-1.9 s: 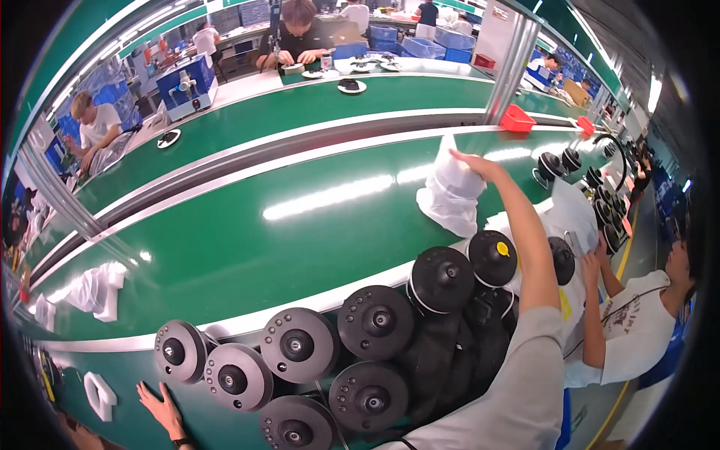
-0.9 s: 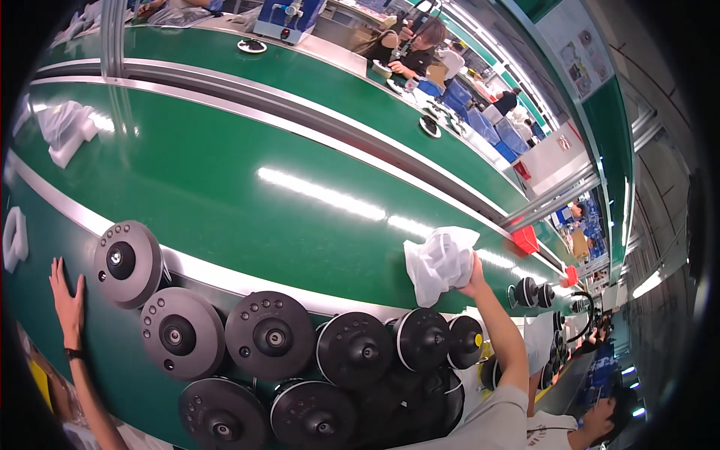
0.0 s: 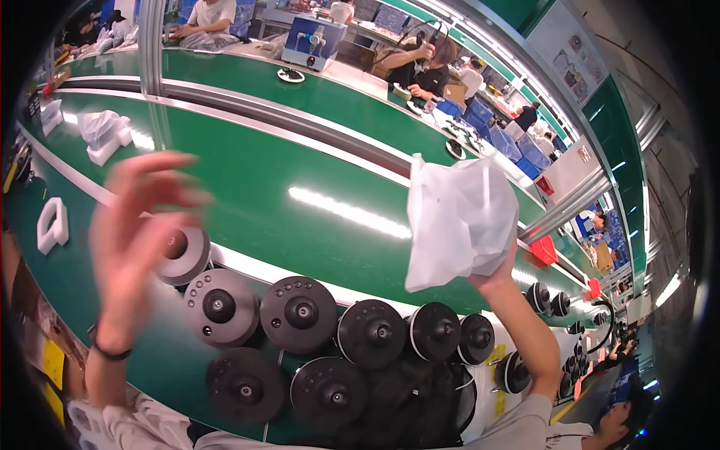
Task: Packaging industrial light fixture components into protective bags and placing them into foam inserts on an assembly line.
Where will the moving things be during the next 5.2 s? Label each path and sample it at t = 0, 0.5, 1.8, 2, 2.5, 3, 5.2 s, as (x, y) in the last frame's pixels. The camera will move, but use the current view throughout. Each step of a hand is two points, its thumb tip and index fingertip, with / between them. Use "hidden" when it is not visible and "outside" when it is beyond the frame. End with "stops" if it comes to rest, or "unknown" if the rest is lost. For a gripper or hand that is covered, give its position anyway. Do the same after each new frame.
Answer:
light fixture in white bag: (464, 223) (407, 234) (360, 240) (363, 247) (352, 269) (460, 321) (398, 375)
left hand: (163, 232)/(174, 170) (363, 170)/(363, 174) (309, 206)/(328, 199) (326, 225)/(341, 201) (337, 225)/(331, 204) (442, 311)/(419, 272) (318, 366)/(333, 349)
right hand: (508, 203)/(473, 182) (446, 263)/(449, 194) (445, 253)/(394, 207) (439, 256)/(391, 211) (451, 298)/(376, 245) (483, 327)/(464, 267) (446, 357)/(422, 322)

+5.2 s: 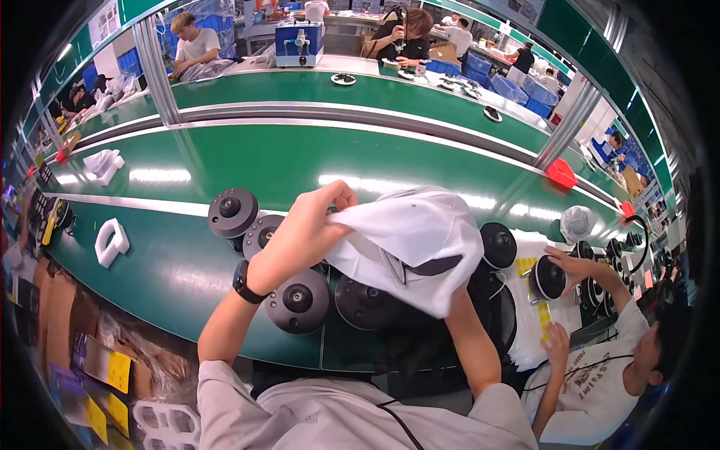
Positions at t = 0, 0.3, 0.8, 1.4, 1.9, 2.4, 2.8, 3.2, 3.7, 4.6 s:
light fixture in white bag: (414, 245) (410, 240) (438, 192) (434, 200) (434, 204) (445, 216) (423, 223) (418, 246) (454, 267) (399, 252)
left hand: (344, 219)/(351, 204) (296, 176)/(317, 155) (425, 212)/(428, 184) (459, 157)/(456, 152) (502, 107)/(497, 113) (497, 140)/(491, 152) (509, 96)/(508, 122) (490, 76)/(481, 114) (541, 222)/(551, 164) (401, 213)/(411, 199)
right hand: (459, 240)/(434, 217) (453, 237)/(432, 216) (457, 214)/(419, 190) (456, 215)/(411, 191) (445, 218)/(397, 192) (462, 218)/(430, 185) (411, 240)/(391, 226) (464, 223)/(430, 202) (467, 188)/(460, 201) (439, 259)/(443, 214)

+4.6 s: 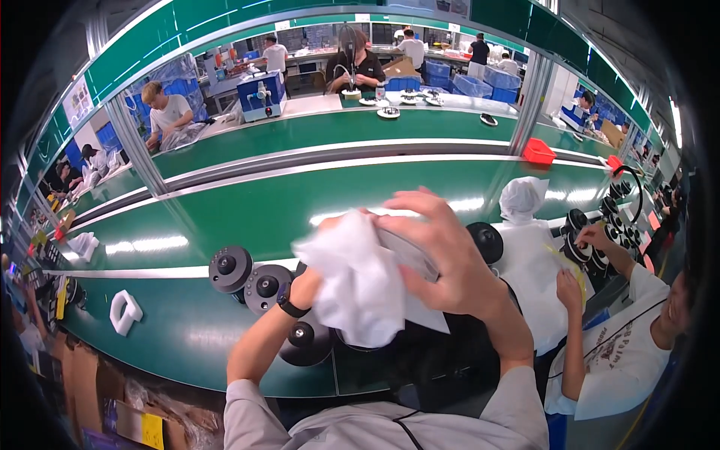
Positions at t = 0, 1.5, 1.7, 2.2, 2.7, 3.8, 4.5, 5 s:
light fixture in white bag: (366, 276) (275, 297) (211, 297) (175, 287) (159, 344) (216, 416) (206, 413) (234, 404)
white foam insert: (125, 312) (125, 312) (125, 312) (125, 312) (125, 312) (155, 287) (175, 322) (175, 322)
round yellow sticker: hidden hidden hidden hidden hidden hidden (246, 322) (247, 353)
left hand: (365, 240)/(372, 226) (238, 279)/(255, 264) (184, 290)/(196, 277) (148, 273)/(150, 253) (146, 361)/(142, 355) (184, 423)/(188, 411) (232, 393)/(225, 380) (237, 377)/(229, 361)
right hand: (397, 274)/(389, 236) (311, 291)/(286, 298) (229, 296)/(229, 306) (193, 296)/(188, 253) (157, 307)/(178, 335) (155, 318)/(148, 306) (201, 186)/(150, 204) (199, 200)/(148, 220)

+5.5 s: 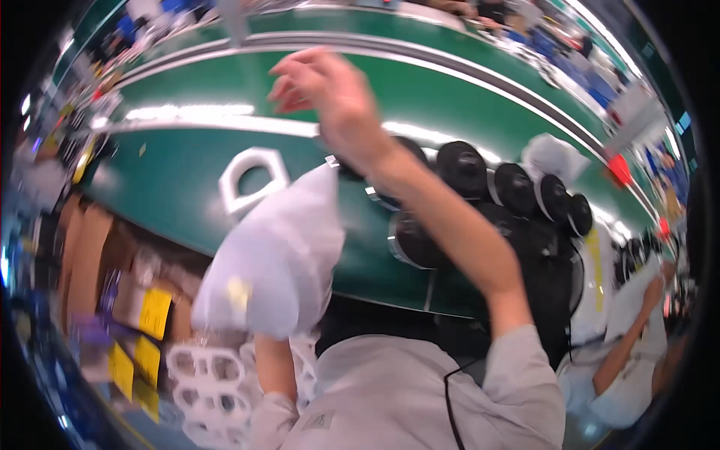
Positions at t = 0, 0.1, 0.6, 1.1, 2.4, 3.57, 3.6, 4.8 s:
light fixture in white bag: (273, 264) (274, 226) (253, 194) (247, 146) (255, 174) (247, 174) stops
white foam insert: (253, 180) (253, 180) (253, 180) (253, 180) (275, 195) stops
round yellow sticker: hidden hidden hidden hidden hidden (475, 269) (471, 266) (451, 239)
left hand: (325, 211)/(345, 188) (273, 203)/(301, 179) (236, 172)/(253, 163) (214, 146)/(236, 151) (267, 211)/(216, 179) (461, 272)/(461, 268) (456, 266)/(454, 263) (446, 235)/(445, 244)
right hand: (294, 74)/(275, 72) (288, 193)/(258, 112) (274, 227)/(228, 155) (226, 168)/(255, 118) (263, 192)/(242, 145) unknown

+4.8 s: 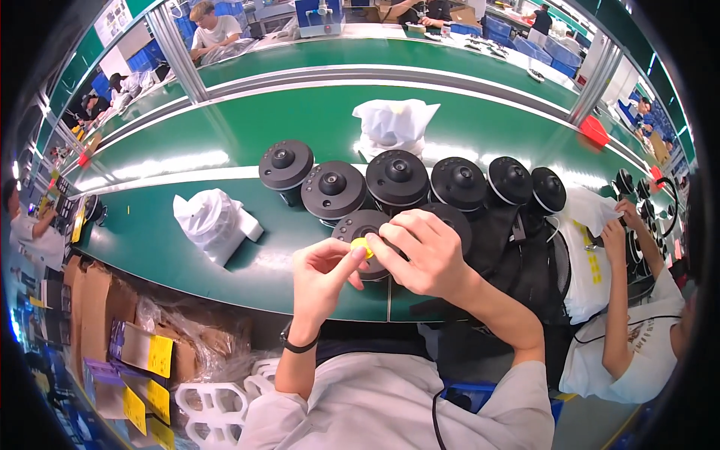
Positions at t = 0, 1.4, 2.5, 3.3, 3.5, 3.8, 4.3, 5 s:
round yellow sticker: (361, 249) (522, 171) (532, 201) (487, 177) stops
round black light fixture: (458, 182) (475, 183) (473, 176) (477, 190) (476, 192) (477, 194) (475, 195) (476, 188)
left hand: (356, 246)/(362, 255) (466, 205)/(471, 151) (474, 197)/(468, 147) (465, 186)/(478, 168) (462, 188)/(477, 168) (462, 189)/(480, 170) (462, 189)/(476, 175) (448, 183)/(449, 159)
right hand: (382, 251)/(374, 235) (529, 184)/(528, 177) (541, 207)/(538, 204) (488, 172)/(491, 171) (488, 173)/(492, 173) (487, 173)/(491, 174) (483, 175)/(489, 176) (477, 168)/(488, 174)

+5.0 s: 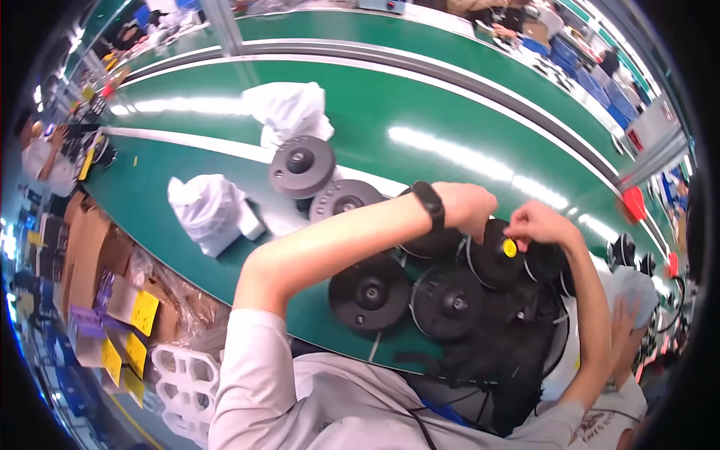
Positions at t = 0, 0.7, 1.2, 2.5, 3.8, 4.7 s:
light fixture in white bag: (207, 209) (207, 209) (207, 209) (218, 144) (242, 92) (242, 92)
white foam insert: (234, 225) (234, 225) (234, 225) (242, 160) (252, 113) (252, 113)
light fixture in white bag: (289, 111) (267, 116) (245, 118) (245, 118) (202, 111) (197, 206)
left hand: (468, 241)/(479, 208) (274, 128)/(274, 81) (254, 130)/(250, 74) (251, 172)/(212, 156) (197, 103)/(207, 105) (165, 196)/(183, 187)
right hand: (505, 227)/(514, 237) (495, 259)/(507, 227) (417, 217)/(408, 176) (293, 83)/(327, 56) (497, 149)/(523, 102) (564, 318)/(589, 222)

